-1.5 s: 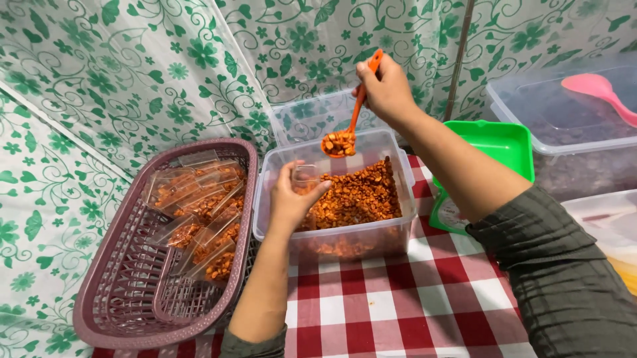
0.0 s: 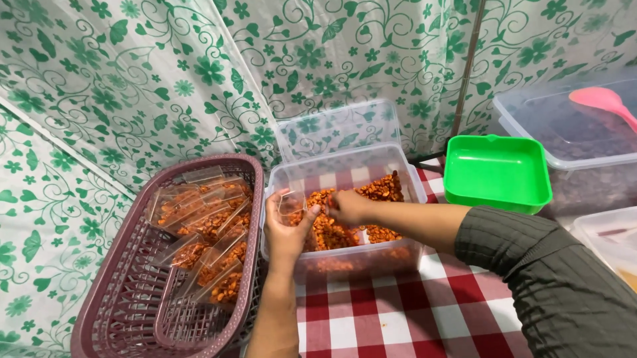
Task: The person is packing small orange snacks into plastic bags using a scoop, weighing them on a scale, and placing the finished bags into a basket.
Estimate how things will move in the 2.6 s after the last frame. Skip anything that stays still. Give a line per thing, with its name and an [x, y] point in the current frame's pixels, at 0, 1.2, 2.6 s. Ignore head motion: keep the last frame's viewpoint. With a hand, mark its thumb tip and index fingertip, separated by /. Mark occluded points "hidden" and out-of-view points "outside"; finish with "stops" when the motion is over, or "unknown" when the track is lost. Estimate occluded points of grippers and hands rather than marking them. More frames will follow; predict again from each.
orange plastic scoop: [331, 205] [343, 146] [375, 214]
small clear plastic snack bag: [295, 212] [335, 205] [323, 204]
left hand: [319, 208]/[288, 191] [370, 198]/[338, 180] [347, 199]/[319, 181]
right hand: [328, 216]/[335, 218] [333, 126]/[335, 118] [361, 202]/[356, 199]

